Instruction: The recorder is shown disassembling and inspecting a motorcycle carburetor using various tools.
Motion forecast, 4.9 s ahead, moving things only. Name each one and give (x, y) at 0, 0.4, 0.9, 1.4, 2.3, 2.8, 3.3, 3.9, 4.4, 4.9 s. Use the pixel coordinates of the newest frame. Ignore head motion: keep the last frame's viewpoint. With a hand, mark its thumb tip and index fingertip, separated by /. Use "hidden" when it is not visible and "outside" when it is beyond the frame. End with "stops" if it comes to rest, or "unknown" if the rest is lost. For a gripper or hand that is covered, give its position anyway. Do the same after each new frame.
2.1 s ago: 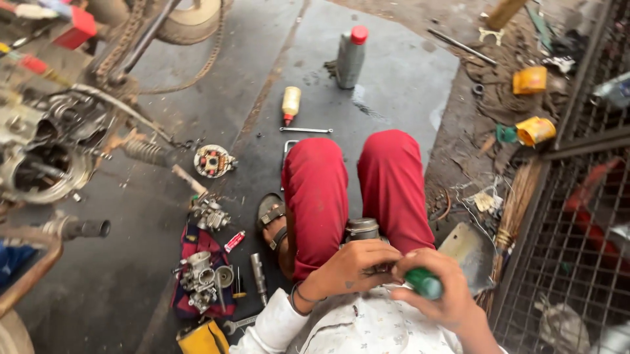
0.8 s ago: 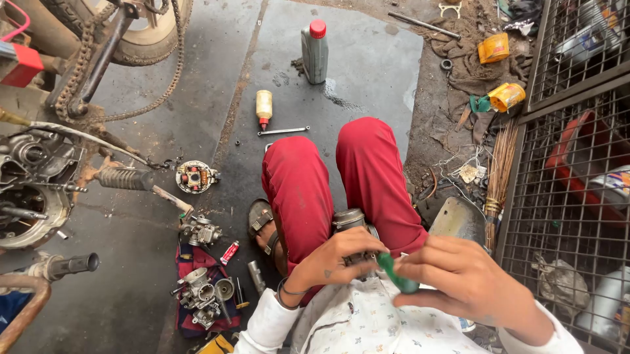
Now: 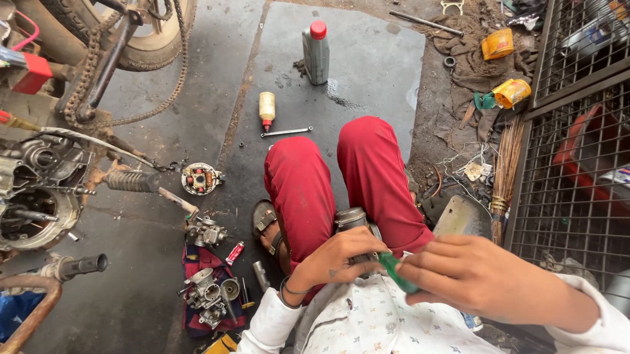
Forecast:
green-handled screwdriver: (393, 268) (388, 268) (391, 266) (401, 285) (406, 287) (410, 281) (416, 288) (422, 298) stops
left hand: (376, 269)/(386, 254) (378, 260)/(382, 250) (398, 274)/(404, 233) (401, 278)/(409, 252) (407, 278)/(407, 258) (399, 278)/(397, 278) (424, 276)/(426, 251) (409, 289)/(397, 268) (404, 293)/(402, 287) (422, 287)/(433, 268)
right hand: (422, 304)/(402, 273) (423, 300)/(384, 278) (384, 290)/(405, 269) (384, 307)/(383, 319) (394, 310)/(392, 323) (394, 272)/(383, 273) (415, 284)/(401, 287) (400, 305)/(413, 298) (415, 293)/(415, 296) (420, 282)/(415, 288)

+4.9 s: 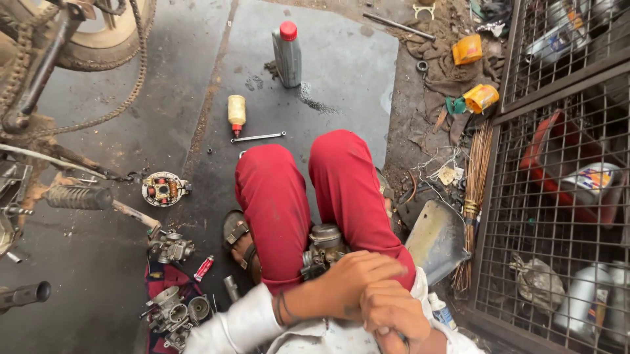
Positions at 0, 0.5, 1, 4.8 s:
green-handled screwdriver: (387, 334) (389, 333) hidden (344, 117)
left hand: (385, 316)/(396, 295) (379, 315)/(370, 293) (370, 326)/(364, 317) unknown
right hand: (380, 320)/(374, 326) (367, 337)/(371, 341) (366, 338)/(370, 338) (285, 156)/(271, 143)

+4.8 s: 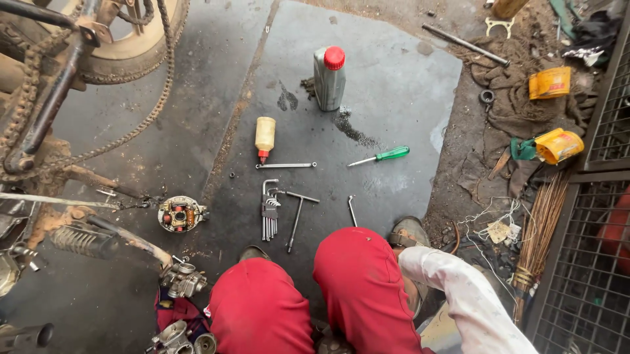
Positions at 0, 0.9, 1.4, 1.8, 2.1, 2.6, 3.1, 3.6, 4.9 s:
set of L-shaped keys in black holder: (270, 209) (270, 209) (263, 206) (220, 228) outside outside outside outside outside
right hand: (314, 208)/(300, 194) (293, 228)/(280, 219) (267, 217)/(257, 213) (262, 209)/(222, 187) outside outside outside outside outside

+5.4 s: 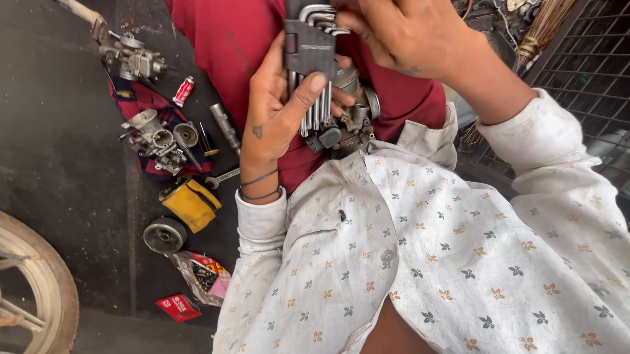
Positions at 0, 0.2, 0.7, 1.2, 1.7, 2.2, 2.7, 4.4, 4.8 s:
set of L-shaped keys in black holder: (311, 47) (319, 44) (325, 53) (322, 57) (316, 52) (310, 43) (308, 41) (306, 42) (301, 39)
left hand: (320, 77)/(315, 25) (328, 72)/(320, 19) (327, 77)/(326, 26) (323, 79)/(329, 36) (311, 80)/(326, 48) (304, 74)/(317, 40) (309, 74)/(319, 50) (315, 71)/(318, 40) (309, 70)/(313, 41)
right hand: (358, 20)/(355, 11) (335, 20)/(344, 14) (347, 25)/(333, 15) (342, 7)/outside (337, 20)/(325, 19) (358, 20)/outside (343, 10)/outside outside (305, 14)/(316, 7)

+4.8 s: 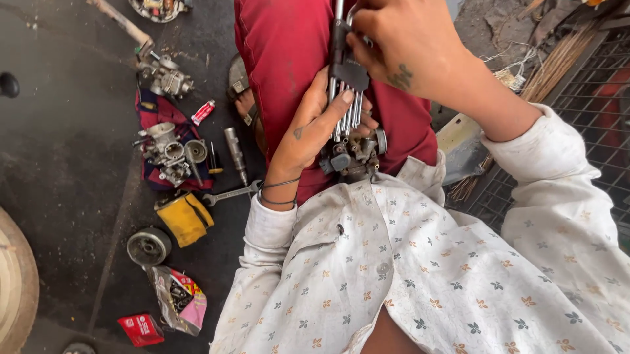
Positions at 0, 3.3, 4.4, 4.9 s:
metal carburetor with black sensor: (358, 149) (358, 149) (335, 126) (328, 131)
set of L-shaped keys in black holder: (348, 65) (351, 62) (341, 54) (341, 54)
single small L-shaped key: hidden hidden (347, 130) (333, 125)
left hand: (349, 92)/(354, 70) (335, 112)/(331, 101) (329, 140)/(319, 119) (327, 147)/(319, 128)
right hand: (356, 46)/(366, 43) (622, 13)/(585, 28) (358, 137)/(354, 127) (342, 135)/(336, 121)

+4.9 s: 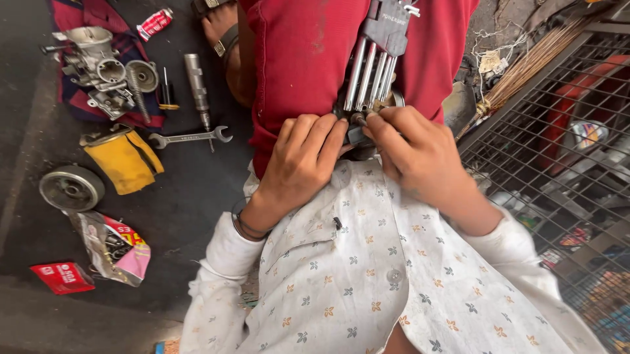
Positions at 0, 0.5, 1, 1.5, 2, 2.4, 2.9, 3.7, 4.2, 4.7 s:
metal carburetor with black sensor: (360, 130) (371, 132) (364, 120) (390, 162) (388, 142) (371, 134) (397, 149) (402, 147) (403, 73) hidden
single small L-shaped key: (362, 121) (385, 119) (390, 128) (425, 132) (415, 128) (414, 128) (419, 128) (435, 118) hidden hidden
left hand: (346, 144)/(342, 119) (364, 152)/(357, 122) (384, 166)/(374, 133) (430, 169)/(428, 127) (396, 193)/(397, 102) (337, 171)/(382, 126) (389, 144)/(414, 123) (385, 187)/(433, 109) (426, 30)/(375, 24) (425, 70)/(398, 62)
right hand: (369, 134)/(369, 117) (388, 129)/(392, 118) (399, 135)/(395, 119) (427, 138)/(423, 134) (416, 132)/(417, 129) (419, 133)/(412, 133) (421, 132)/(423, 132) (447, 115)/(438, 118) (420, 48)/(405, 58) (388, 0)/outside

